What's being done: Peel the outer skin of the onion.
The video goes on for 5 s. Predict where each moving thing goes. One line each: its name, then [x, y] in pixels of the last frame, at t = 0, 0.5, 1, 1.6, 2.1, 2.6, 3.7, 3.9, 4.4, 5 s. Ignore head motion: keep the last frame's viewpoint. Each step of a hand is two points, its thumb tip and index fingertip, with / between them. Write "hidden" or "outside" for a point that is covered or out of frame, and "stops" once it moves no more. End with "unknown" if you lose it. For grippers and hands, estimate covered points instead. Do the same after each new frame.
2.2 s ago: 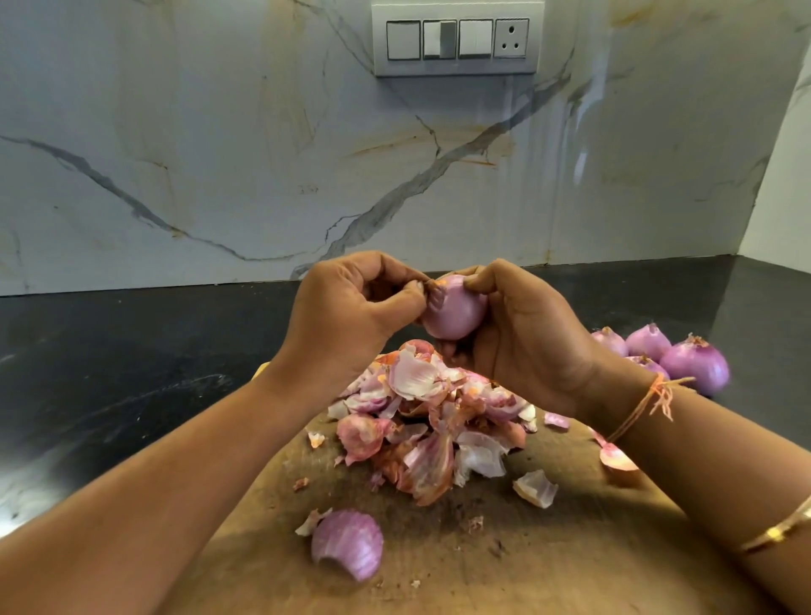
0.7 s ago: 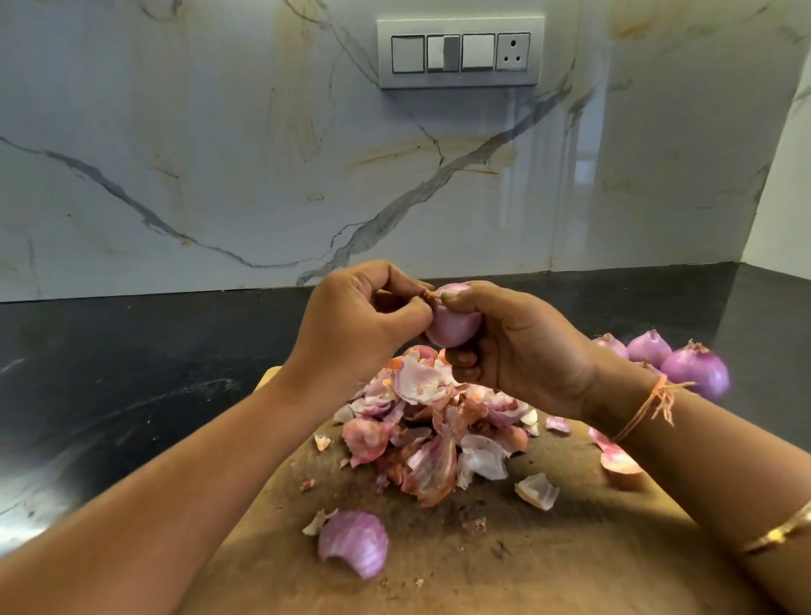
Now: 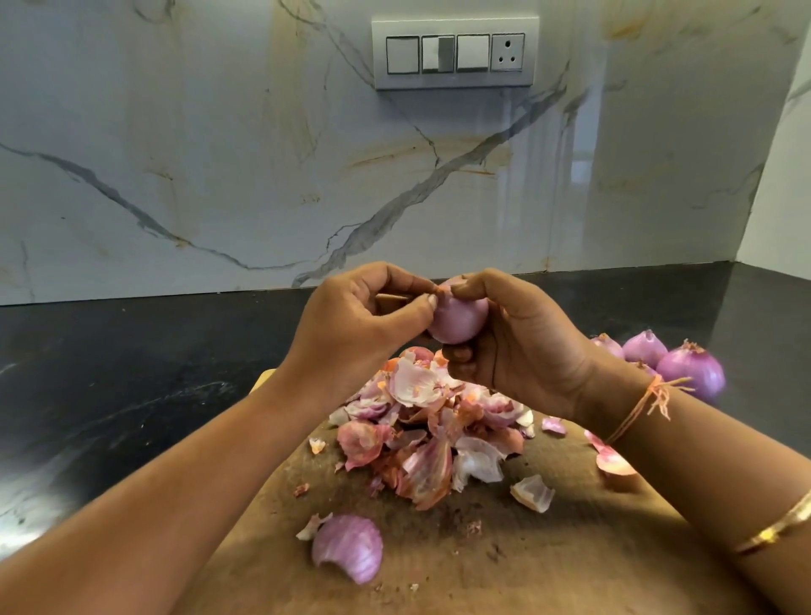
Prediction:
small red onion: [457, 312] [444, 298] [445, 295] [445, 286] [453, 295] [458, 301] [453, 304] [453, 305] [471, 293] [474, 309]
left hand: [434, 300]/[438, 295] [407, 289]/[414, 288] [407, 281]/[421, 278] [411, 285]/[415, 280] [423, 292]/[421, 292] [410, 294]/[431, 285] [426, 291]/[431, 288] [424, 295]/[430, 295] [441, 288]/[442, 261] [452, 318]/[450, 305]
right hand: [447, 291]/[422, 309] [424, 300]/[418, 282] [445, 282]/[420, 286] [432, 292]/[432, 264] [445, 265]/[421, 288] [462, 276]/[422, 298] [457, 281]/[438, 292] [453, 284]/[440, 297] [479, 242]/[436, 306] [472, 246]/[447, 329]

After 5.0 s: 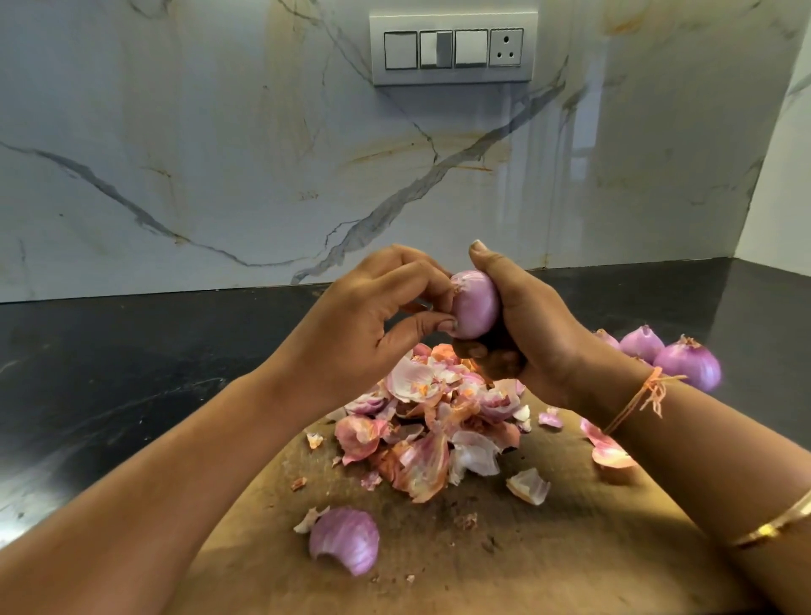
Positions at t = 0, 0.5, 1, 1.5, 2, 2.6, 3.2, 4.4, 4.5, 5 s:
small red onion: [470, 304] [472, 303] [472, 304] [472, 303] [469, 302] [447, 295] [444, 298] [449, 294] stops
left hand: [448, 313]/[447, 300] [447, 312]/[445, 298] [452, 312]/[454, 292] [447, 309]/[444, 297] [446, 308]/[446, 291] [424, 279]/[425, 274] [415, 289]/[420, 281] [398, 273]/[399, 279] [410, 279]/[410, 279] [431, 286]/[425, 285]
right hand: [469, 242]/[444, 324] [470, 242]/[445, 325] [470, 243]/[450, 331] [472, 245]/[447, 328] [472, 244]/[441, 323] [457, 276]/[413, 295] [447, 279]/[401, 294] [457, 268]/[417, 315] [460, 268]/[420, 312] [449, 283]/[423, 316]

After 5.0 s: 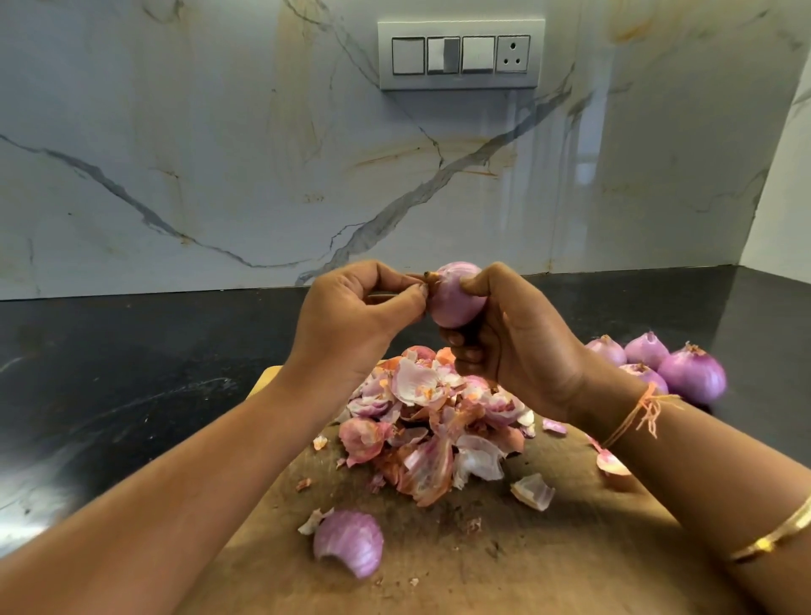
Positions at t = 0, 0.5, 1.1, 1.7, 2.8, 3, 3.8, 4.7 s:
small red onion: [456, 294] [456, 302] [454, 297] [448, 293] [442, 297] [441, 297] [456, 312] [454, 314]
left hand: [438, 290]/[432, 289] [411, 279]/[416, 280] [420, 284]/[427, 275] [413, 289]/[421, 279] [412, 288]/[422, 278] [414, 291]/[423, 281] [425, 293]/[434, 285] [430, 296]/[435, 288]
right hand: [455, 287]/[428, 319] [465, 275]/[430, 329] [462, 289]/[424, 318] [419, 304]/[424, 275] [407, 302]/[418, 278] [406, 303]/[421, 279] [451, 288]/[453, 341] [457, 291]/[446, 342]

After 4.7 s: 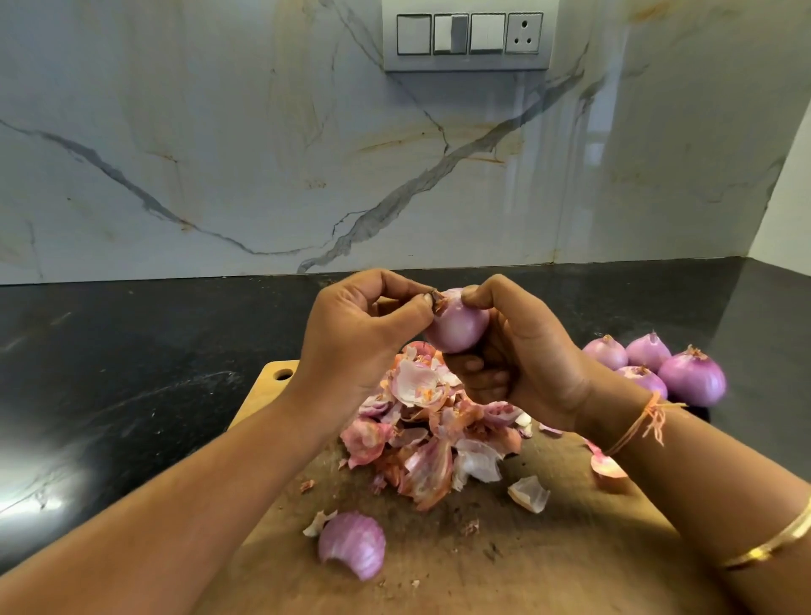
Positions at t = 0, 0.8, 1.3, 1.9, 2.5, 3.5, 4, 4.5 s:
small red onion: [456, 320] [425, 297] [439, 293] [448, 308] [459, 315] [450, 301] [448, 310] [451, 317]
left hand: [432, 301]/[437, 295] [402, 281]/[397, 282] [407, 287]/[416, 281] [423, 297]/[426, 293] [422, 307]/[434, 303] [423, 289]/[432, 278] [431, 295]/[432, 286] [428, 299]/[437, 288]
right hand: [460, 296]/[448, 348] [415, 301]/[424, 279] [417, 323]/[429, 257] [439, 320]/[425, 292] [458, 317]/[432, 311] [439, 311]/[428, 286] [439, 314]/[425, 295] [451, 309]/[432, 312]

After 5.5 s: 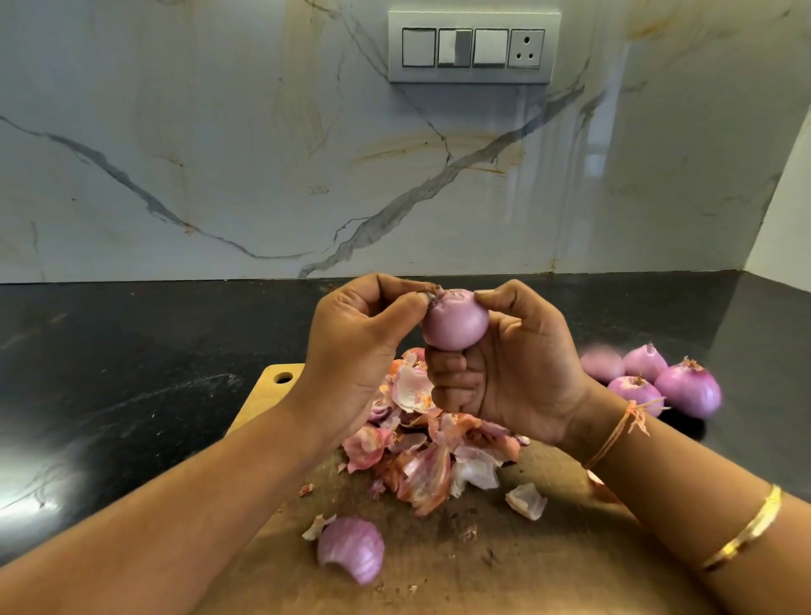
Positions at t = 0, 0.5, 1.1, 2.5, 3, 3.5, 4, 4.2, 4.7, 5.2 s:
small red onion: [455, 320] [460, 292] [459, 304] [461, 327] [465, 326] [455, 317] [450, 316] [453, 314] [458, 322] [466, 322]
left hand: [422, 298]/[432, 293] [427, 299]/[431, 288] [430, 308]/[435, 304] [426, 314]/[445, 291] [431, 309]/[437, 298] [391, 296]/[409, 298] [461, 317]/[438, 305] [410, 294]/[407, 306] [467, 341]/[429, 343] [402, 310]/[412, 308]
right hand: [467, 296]/[421, 329] [436, 305]/[436, 278] [441, 315]/[431, 298] [475, 318]/[431, 330] [477, 315]/[433, 337] [432, 340]/[438, 285] [422, 339]/[433, 296] [425, 343]/[439, 289] [431, 351]/[450, 296] [443, 351]/[452, 287]

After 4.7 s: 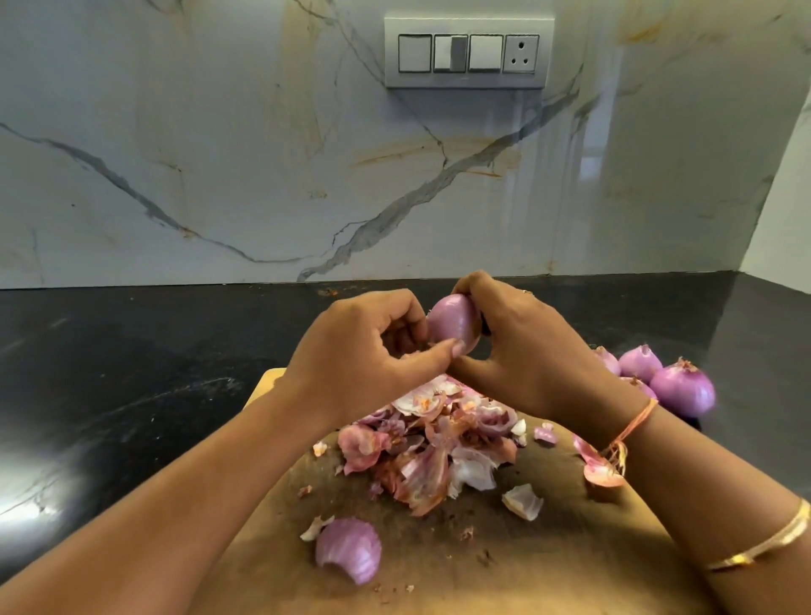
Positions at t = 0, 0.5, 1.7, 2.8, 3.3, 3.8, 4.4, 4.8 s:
small red onion: [454, 325] [461, 325] [451, 337] [467, 356] [458, 347] [454, 327] stops
left hand: [462, 343]/[425, 345] [399, 313]/[408, 311] [426, 331]/[440, 310] [435, 330]/[437, 323] [425, 313]/[433, 305] [400, 301]/[408, 302] [404, 323]/[424, 324] [431, 332]/[436, 320]
right hand: [427, 353]/[446, 299] [439, 353]/[448, 290] [438, 359]/[425, 311] [466, 350]/[428, 351] [458, 351]/[422, 332] [433, 360]/[439, 294] [440, 351]/[449, 292] [428, 358]/[440, 306]

